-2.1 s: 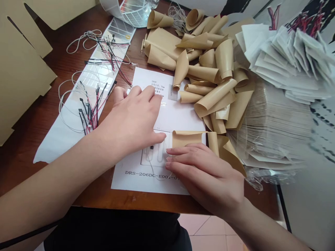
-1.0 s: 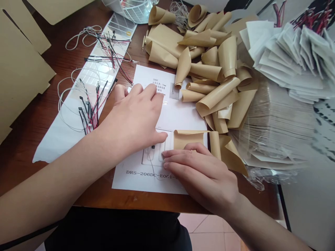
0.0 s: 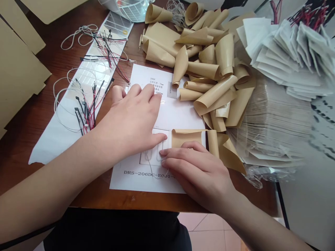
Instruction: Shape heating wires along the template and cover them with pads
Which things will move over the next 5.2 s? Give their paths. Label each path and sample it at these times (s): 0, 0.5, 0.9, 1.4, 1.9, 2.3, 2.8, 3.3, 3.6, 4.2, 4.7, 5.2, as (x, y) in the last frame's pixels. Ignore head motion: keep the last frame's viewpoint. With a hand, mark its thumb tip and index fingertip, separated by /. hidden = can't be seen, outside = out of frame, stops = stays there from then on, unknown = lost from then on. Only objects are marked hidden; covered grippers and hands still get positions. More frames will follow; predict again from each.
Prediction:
thin white heating wire with red and black leads: (153, 158) (153, 158) (153, 158) (152, 158) (152, 158) (152, 158) (153, 159) (149, 167) (147, 171) (149, 167) stops
left hand: (165, 130)/(160, 103) (165, 132)/(161, 104) (165, 131)/(160, 104) (164, 132)/(160, 104) (165, 131)/(160, 104) (166, 131)/(160, 105) (165, 132)/(159, 106) (165, 138)/(157, 108) (163, 141)/(160, 112) (161, 142)/(162, 112) (162, 139)/(158, 108) (162, 136)/(156, 110)
right hand: (172, 160)/(164, 167) (171, 168)/(162, 174) (168, 167)/(162, 175) (171, 165)/(164, 175) (169, 174)/(160, 178) (168, 171)/(161, 177) (167, 173)/(161, 178) (164, 176)/(159, 185) (164, 176)/(155, 186) (166, 176)/(158, 184) (163, 177)/(157, 187) (162, 181)/(156, 190)

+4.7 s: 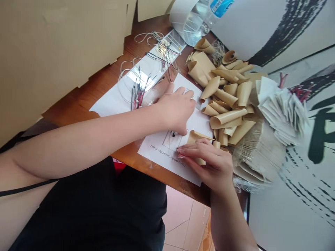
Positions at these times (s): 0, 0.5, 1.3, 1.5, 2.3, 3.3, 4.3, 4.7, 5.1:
thin white heating wire with red and black leads: (173, 143) (176, 143) (176, 141) (176, 141) hidden (182, 141) (181, 139) stops
left hand: (185, 131)/(188, 108) (186, 129)/(186, 109) (187, 127)/(186, 109) (193, 125)/(188, 109) (180, 146)/(174, 147) (175, 139)/(170, 141) (178, 131)/(173, 132) (178, 133)/(172, 133) (179, 130)/(174, 133)
right hand: (184, 154)/(180, 157) (183, 156)/(179, 159) (183, 153)/(181, 151) (183, 151)/(182, 150) (185, 150)/(187, 148) (191, 147)/(185, 150) (191, 148)/(185, 151) (189, 149)/(186, 151) (188, 148)/(183, 151)

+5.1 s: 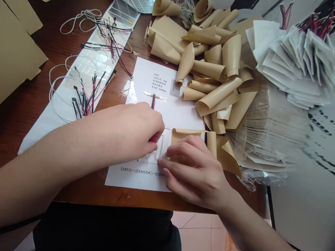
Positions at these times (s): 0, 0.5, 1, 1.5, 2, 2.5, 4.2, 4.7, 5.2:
left hand: (150, 142)/(146, 146) (154, 142)/(149, 147) (149, 144)/(152, 151) (154, 136)/(153, 132) (155, 138)/(155, 143) (160, 139)/(168, 126) (144, 139)/(154, 137) (135, 153)/(146, 159) (133, 157)/(142, 161)
right hand: (167, 164)/(162, 168) (166, 163)/(161, 167) (165, 164)/(160, 166) (166, 163)/(162, 167) (167, 165)/(160, 165) (163, 149)/(162, 144) (165, 146)/(163, 149) stops

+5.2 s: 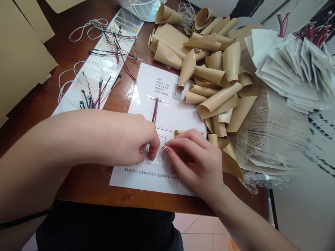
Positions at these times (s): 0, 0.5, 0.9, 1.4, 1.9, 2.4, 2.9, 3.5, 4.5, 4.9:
thin white heating wire with red and black leads: (159, 155) (157, 155) (155, 157) (157, 155) (155, 156) (155, 156) (152, 160) (154, 156) stops
left hand: (138, 158)/(146, 162) (143, 155)/(148, 160) (156, 147)/(153, 141) (149, 155)/(147, 147) (152, 143)/(150, 140) (146, 151)/(147, 147) (146, 150)/(145, 148) (147, 152)/(146, 148) (145, 151)/(143, 151) (148, 146)/(145, 147)
right hand: (169, 146)/(166, 149) (169, 147)/(165, 150) (168, 148)/(165, 150) (168, 148)/(163, 150) (168, 148)/(164, 151) (167, 149)/(164, 151) (163, 162)/(155, 160) (161, 161)/(158, 163) (149, 183)/(152, 169) (156, 176)/(156, 178)

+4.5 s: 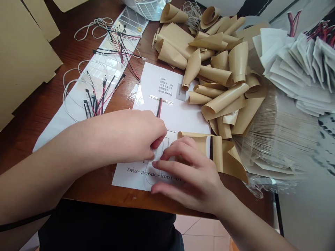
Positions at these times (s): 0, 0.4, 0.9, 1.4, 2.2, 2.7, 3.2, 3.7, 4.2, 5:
right hand: (152, 184)/(155, 170) (159, 177)/(159, 178) (170, 159)/(164, 165) (173, 157)/(158, 153) (169, 158)/(163, 163) (151, 188)/(155, 161) (164, 163)/(165, 170) (169, 151)/(169, 159) (169, 149)/(169, 157) (167, 148)/(165, 153)

